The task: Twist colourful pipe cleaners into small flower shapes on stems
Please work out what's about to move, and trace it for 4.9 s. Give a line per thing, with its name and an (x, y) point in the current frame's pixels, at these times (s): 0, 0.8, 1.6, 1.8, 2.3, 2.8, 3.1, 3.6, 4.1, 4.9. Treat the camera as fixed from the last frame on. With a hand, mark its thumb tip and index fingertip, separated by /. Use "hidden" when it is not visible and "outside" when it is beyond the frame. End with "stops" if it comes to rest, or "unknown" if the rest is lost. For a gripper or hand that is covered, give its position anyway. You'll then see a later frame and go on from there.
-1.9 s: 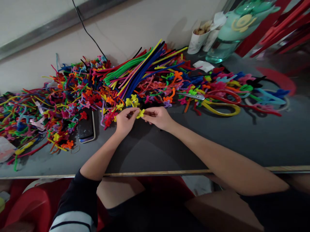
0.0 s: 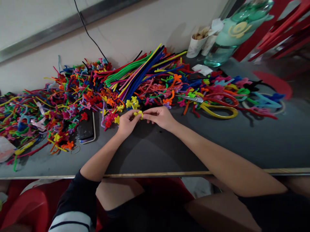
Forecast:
yellow pipe cleaner flower: (139, 114) (139, 115) (143, 114) (142, 115) (143, 113) (144, 112) (144, 113) (145, 112) (145, 115) (146, 113)
right hand: (142, 116)/(140, 115) (141, 118)/(141, 117) (142, 114)/(143, 115) (141, 117)/(142, 116) (142, 116)/(144, 114) (142, 113)/(143, 116) (141, 117)/(144, 119) (143, 112)/(144, 120) (142, 117)/(143, 123) (145, 114)/(145, 118)

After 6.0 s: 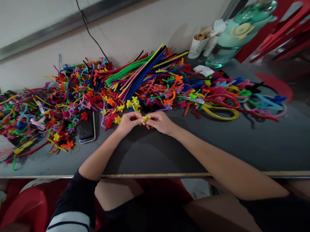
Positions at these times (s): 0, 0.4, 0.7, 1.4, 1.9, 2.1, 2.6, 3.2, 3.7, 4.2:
yellow pipe cleaner flower: (145, 119) (146, 114) (143, 114) (140, 114) (140, 114) (141, 115) (140, 115) stops
left hand: (146, 120)/(142, 120) (145, 116)/(144, 114) (141, 113)/(142, 113) (140, 115)/(140, 113) (142, 114)/(141, 112) (142, 115)/(141, 114) (140, 116)/(141, 114) (138, 114)/(136, 112) (139, 114)/(140, 112) (141, 114)/(142, 112)
right hand: (144, 121)/(145, 126) (143, 116)/(146, 122) (142, 119)/(143, 123) (143, 118)/(142, 120) (143, 117)/(142, 118) (142, 119)/(143, 119) (141, 118)/(143, 118) (142, 118)/(140, 114) (144, 116)/(140, 112) (144, 115)/(143, 115)

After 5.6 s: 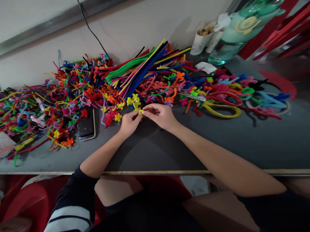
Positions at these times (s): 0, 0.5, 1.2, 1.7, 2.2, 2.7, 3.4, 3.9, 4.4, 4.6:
left hand: (144, 113)/(145, 117) (143, 112)/(146, 112) (143, 113)/(145, 117) (142, 111)/(142, 107) (140, 113)/(141, 110) (139, 113)/(140, 112) (138, 111)/(139, 109) (139, 111)/(143, 106) (143, 113)/(146, 106) (143, 113)/(143, 111)
right hand: (142, 113)/(142, 111) (145, 112)/(139, 108) (146, 114)/(137, 108) (146, 111)/(142, 104) (144, 113)/(142, 113) (144, 111)/(142, 113) (138, 114)/(137, 114) (140, 113)/(137, 110) (144, 109)/(143, 111) (145, 110)/(147, 113)

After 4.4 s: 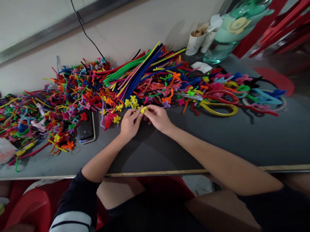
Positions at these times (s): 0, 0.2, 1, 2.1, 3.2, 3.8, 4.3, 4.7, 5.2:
left hand: (142, 114)/(144, 108) (142, 115)/(142, 112) (139, 113)/(139, 114) (139, 114)/(140, 114) (139, 115)/(138, 114) (138, 116)/(137, 117) (137, 116)/(137, 119) (139, 113)/(139, 114) (139, 112)/(139, 114)
right hand: (142, 111)/(141, 112) (143, 111)/(145, 114) (142, 112)/(145, 115) (143, 114)/(144, 118) (141, 111)/(146, 116) stops

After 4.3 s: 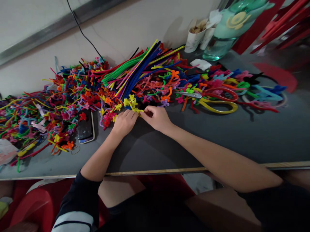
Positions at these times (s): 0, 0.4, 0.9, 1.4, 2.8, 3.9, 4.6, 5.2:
right hand: (140, 112)/(147, 117) (140, 109)/(146, 115) (139, 110)/(146, 115) (140, 112)/(140, 110) (142, 113)/(144, 115) (142, 111)/(143, 111) (142, 115)/(143, 114) (140, 112)/(142, 114)

